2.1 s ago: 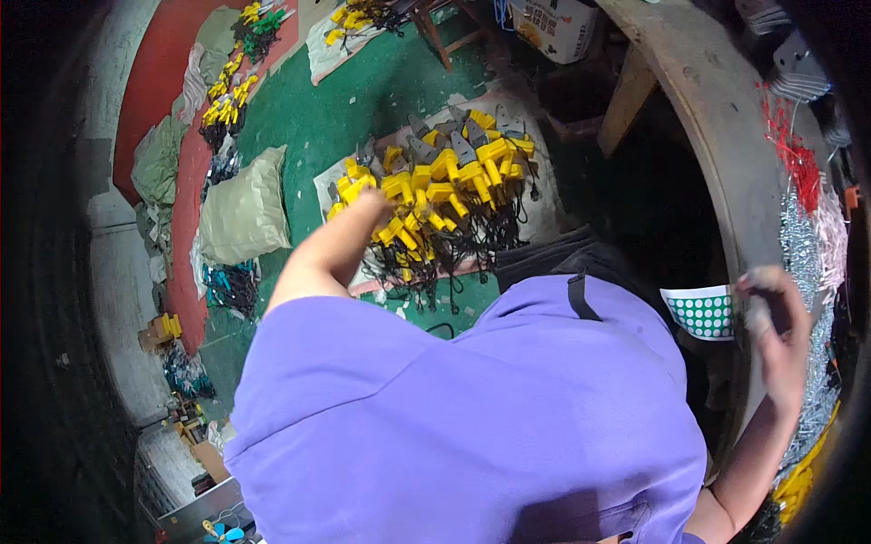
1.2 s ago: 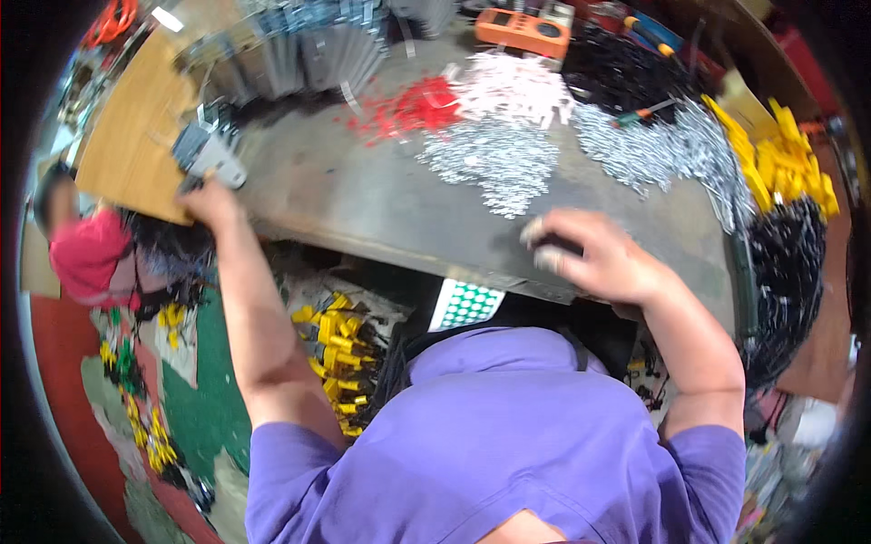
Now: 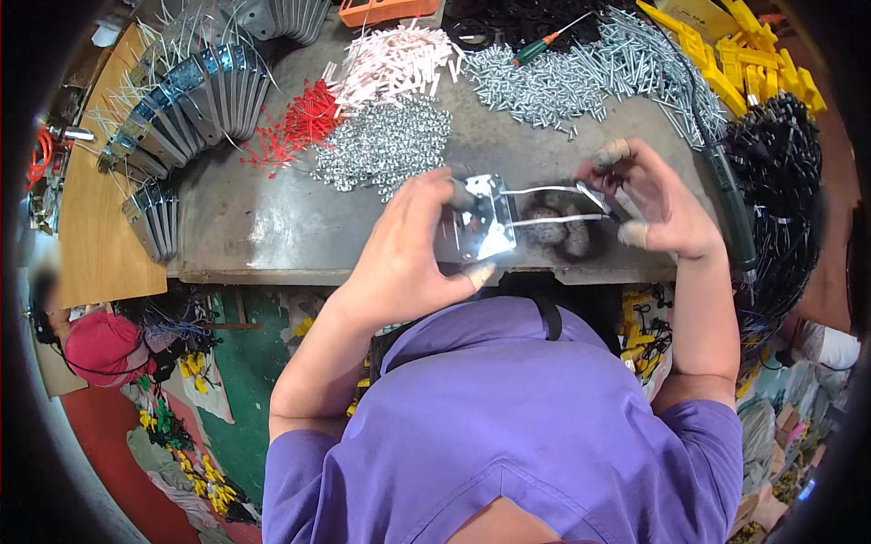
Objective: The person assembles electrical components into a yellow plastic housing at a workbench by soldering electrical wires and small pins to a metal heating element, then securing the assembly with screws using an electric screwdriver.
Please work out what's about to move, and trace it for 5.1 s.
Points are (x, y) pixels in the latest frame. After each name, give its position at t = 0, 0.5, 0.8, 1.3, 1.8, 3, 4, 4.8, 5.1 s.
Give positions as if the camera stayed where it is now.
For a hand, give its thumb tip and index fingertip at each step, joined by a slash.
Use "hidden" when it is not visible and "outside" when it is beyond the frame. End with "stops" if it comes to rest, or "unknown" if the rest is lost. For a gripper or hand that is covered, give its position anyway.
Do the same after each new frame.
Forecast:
metal heating plate with white leads: (470, 222) (485, 232) (490, 234) (495, 238) (492, 233) (407, 228) (407, 228) (407, 228) (508, 205)
black plastic spacer: (602, 201) (526, 225) (518, 229) (527, 235) (525, 228) hidden hidden hidden hidden
yellow plastic housing: hidden hidden hidden hidden (714, 6) (535, 218) (506, 154) (527, 149) (602, 210)
long silver screw: hidden hidden hidden hidden hidden (576, 201) hidden hidden (535, 178)
long silver screw: hidden hidden hidden hidden hidden (589, 205) hidden hidden (544, 217)
left hand: (472, 266)/(461, 195) (520, 268)/(526, 183) (520, 262)/(523, 192) (524, 271)/(529, 196) (524, 267)/(523, 179) (520, 222)/(510, 183) (481, 163)/(492, 149) (508, 154)/(517, 141) (540, 228)/(525, 119)
right hand: (626, 238)/(596, 155) (548, 254)/(546, 210) (623, 170)/(612, 156) (738, 83)/(732, 78) (726, 27)/outside (604, 220)/(575, 160) (540, 184)/(528, 153) (651, 142)/(598, 129) (646, 249)/(624, 190)

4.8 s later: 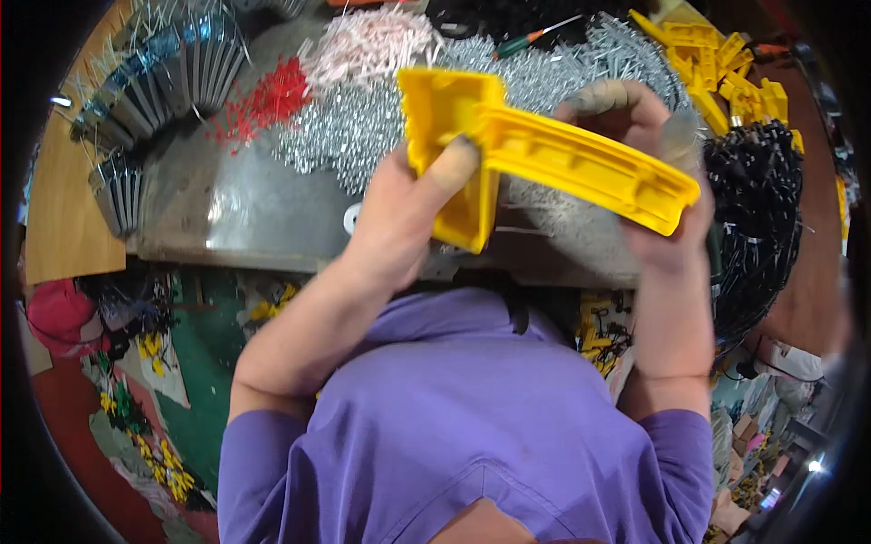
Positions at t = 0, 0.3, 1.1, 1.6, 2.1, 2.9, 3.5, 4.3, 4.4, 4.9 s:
metal heating plate with white leads: (355, 218) (465, 200) (467, 230) (452, 236) (466, 247) (439, 237) (467, 241) (472, 253) (472, 254) (465, 226)
black plastic spacer: hidden hidden (494, 220) (479, 227) (494, 238) (503, 231) (498, 232) (502, 240) (503, 241) (500, 227)
yellow plastic housing: (487, 143) (563, 211) (538, 205) (520, 206) (536, 219) (541, 213) stops
dark green electric screwdriver: (703, 208) (703, 208) (703, 208) (707, 215) (711, 224) (674, 203) (672, 204) (675, 206) (675, 206) (681, 214)
left hand: (467, 146)/(480, 135) (497, 225)/(490, 113) (491, 264)/(505, 165) (480, 260)/(497, 175) (493, 274)/(503, 184) (397, 198)/(412, 164) (458, 224)/(467, 179) (479, 223)/(492, 173) (481, 222)/(494, 174) (486, 244)/(494, 171)
right hand: (621, 144)/(565, 127) (606, 254)/(587, 193) (571, 239)/(568, 201) (640, 207)/(656, 168) (739, 218)/(714, 177) (727, 207)/(701, 167) (723, 205)/(700, 177) (728, 209)/(707, 183) (729, 211)/(709, 185) (731, 215)/(711, 190)

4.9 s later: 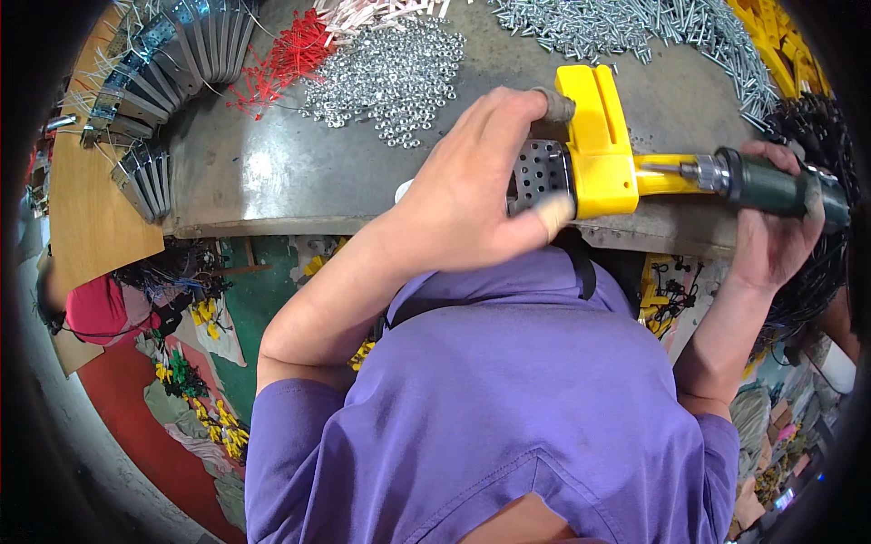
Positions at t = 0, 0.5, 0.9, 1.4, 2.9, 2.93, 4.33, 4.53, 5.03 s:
metal heating plate with white leads: (528, 177) (535, 183) (491, 182) (453, 184) (393, 180) (388, 183) (434, 165) (428, 154) (420, 153)
black plastic spacer: (569, 180) (570, 178) (571, 176) (556, 196) hidden hidden (458, 148) (455, 146) (487, 154)
yellow plastic housing: (608, 163) (610, 158) (613, 160) (601, 165) (517, 138) (510, 126) (515, 150) (507, 150) (543, 168)
dark green electric screwdriver: (762, 184) (759, 210) (758, 216) (758, 217) (785, 157) (793, 158) (778, 187) stops
left hand: (553, 199)/(561, 114) (545, 200)/(562, 118) (413, 146)/(426, 110) (525, 205)/(548, 153) (435, 186)/(433, 126) (427, 185)/(428, 131) (436, 202)/(436, 138) (448, 198)/(428, 109) (724, 320)/(726, 235)
right hand: (811, 197)/(791, 162) (804, 219)/(782, 180) (807, 225)/(787, 185) (800, 221)/(779, 185) (760, 159)/(777, 150) (771, 160)/(785, 152) unknown

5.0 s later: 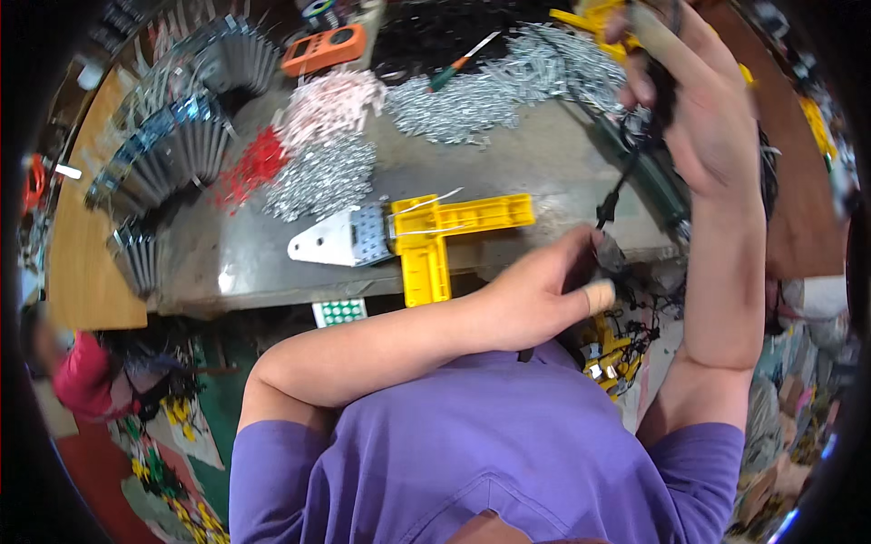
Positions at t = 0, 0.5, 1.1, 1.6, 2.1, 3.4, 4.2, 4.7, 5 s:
black power cord: (642, 129) (594, 182) (595, 194) (592, 186) (596, 186) (581, 190) (579, 172) stops
white insulating sleeve: hidden hidden hidden hidden hidden hidden hidden (368, 169) (403, 199)
left hand: (614, 292)/(601, 230) (482, 286)/(496, 239) (380, 95)/(371, 70) (358, 142)/(368, 114) (368, 129)/(365, 96) (444, 254)/(452, 218) (347, 145)/(353, 117) (385, 173)/(367, 136) (415, 209)/(391, 160)
right hand: (639, 19)/outside (613, 131)/(618, 93) (497, 262)/(478, 249) (502, 230)/(494, 220) (504, 219)/(502, 213) (455, 252)/(456, 214) (521, 233)/(520, 247) (495, 216)/(494, 214) (488, 217)/(487, 211)

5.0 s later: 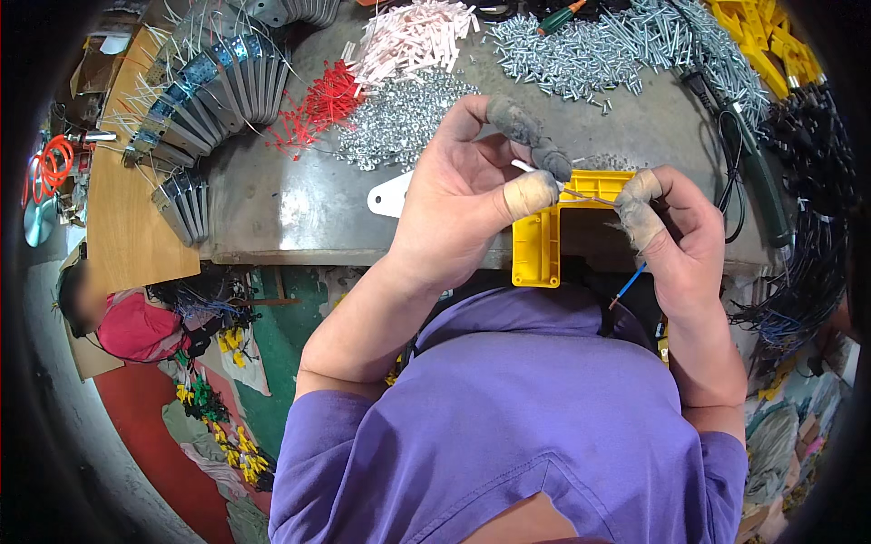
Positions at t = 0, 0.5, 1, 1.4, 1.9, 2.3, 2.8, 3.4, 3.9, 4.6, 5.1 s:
black power cord: (729, 190) (731, 194) (726, 197) (707, 198) (703, 190) (709, 195) (700, 187) (704, 147) (706, 148) (712, 151) (700, 182)
white insulating sleeve: (533, 173) (558, 191) (580, 210) hidden hidden hidden hidden hidden hidden hidden hidden
indicator light with red wires: hidden hidden hidden hidden hidden (276, 179) (603, 192) (602, 184) (577, 168) (549, 180) (529, 188)
left hand: (552, 191)/(518, 116) (571, 227)/(557, 196) (566, 225)/(555, 172) (515, 274)/(521, 256) (269, 150)/(252, 132) (269, 188)/(252, 162) (557, 218)/(524, 158) (572, 216)/(524, 172) (552, 217)/(515, 176) (547, 205)/(557, 165) (555, 211)/(536, 148)
right hand: (626, 211)/(623, 201) (616, 220)/(623, 213) (594, 243)/(605, 191) (585, 256)/(584, 247) (593, 252)/(593, 250) (608, 242)/(603, 246) (577, 220)/(576, 195) (636, 191)/(631, 171) (628, 205)/(628, 151) (671, 195)/(660, 176) (595, 220)/(593, 183)

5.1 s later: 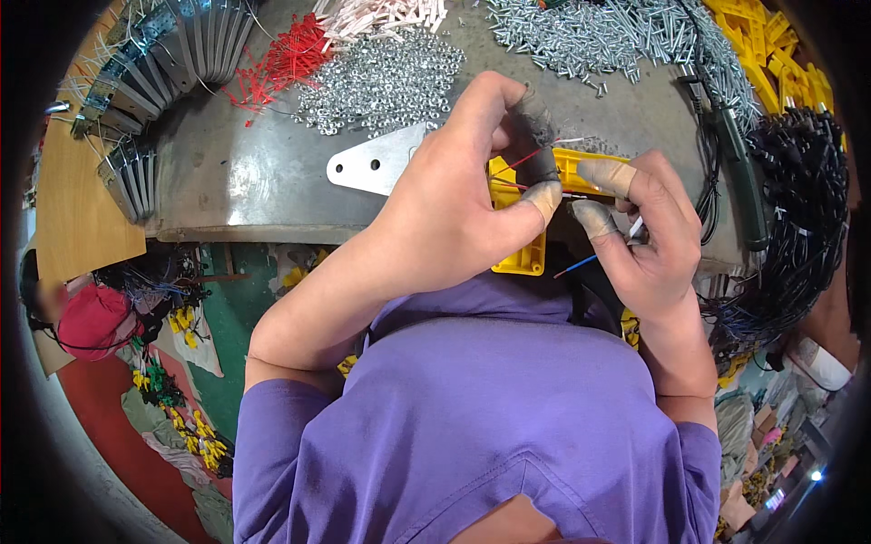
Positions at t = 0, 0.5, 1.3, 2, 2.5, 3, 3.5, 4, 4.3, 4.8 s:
black power cord: (708, 184) (702, 186) (703, 182) (700, 190) (703, 187) (706, 195) (696, 106) (696, 106) (696, 106) (697, 167)
white insulating sleeve: (636, 227) hidden hidden hidden hidden hidden (604, 247) (604, 247) (604, 247) hidden
white insulating sleeve: hidden hidden hidden hidden hidden (528, 195) (542, 210) stops
indicator light with red wires: (517, 166) (507, 154) (511, 158) (530, 153) (519, 190) (532, 194) (544, 197) (563, 140) (572, 152) hidden
left hand: (543, 194)/(530, 123) (545, 182)/(513, 110) (540, 188)/(521, 108) (536, 199)/(541, 119) (532, 204)/(557, 116) (531, 157)/(535, 71) (542, 159)/(547, 80) (550, 160)/(540, 68) (553, 164)/(558, 76) (560, 150)/(545, 75)
right hand: (585, 207)/(592, 168) (580, 195)/(587, 181) (572, 185)/(577, 165) (574, 216)/(572, 193) (579, 209)/(579, 192) (585, 203)/(578, 188) (623, 165)/(618, 130) (625, 146)/(643, 114) (596, 166)/(598, 128) (597, 274)/(604, 247)

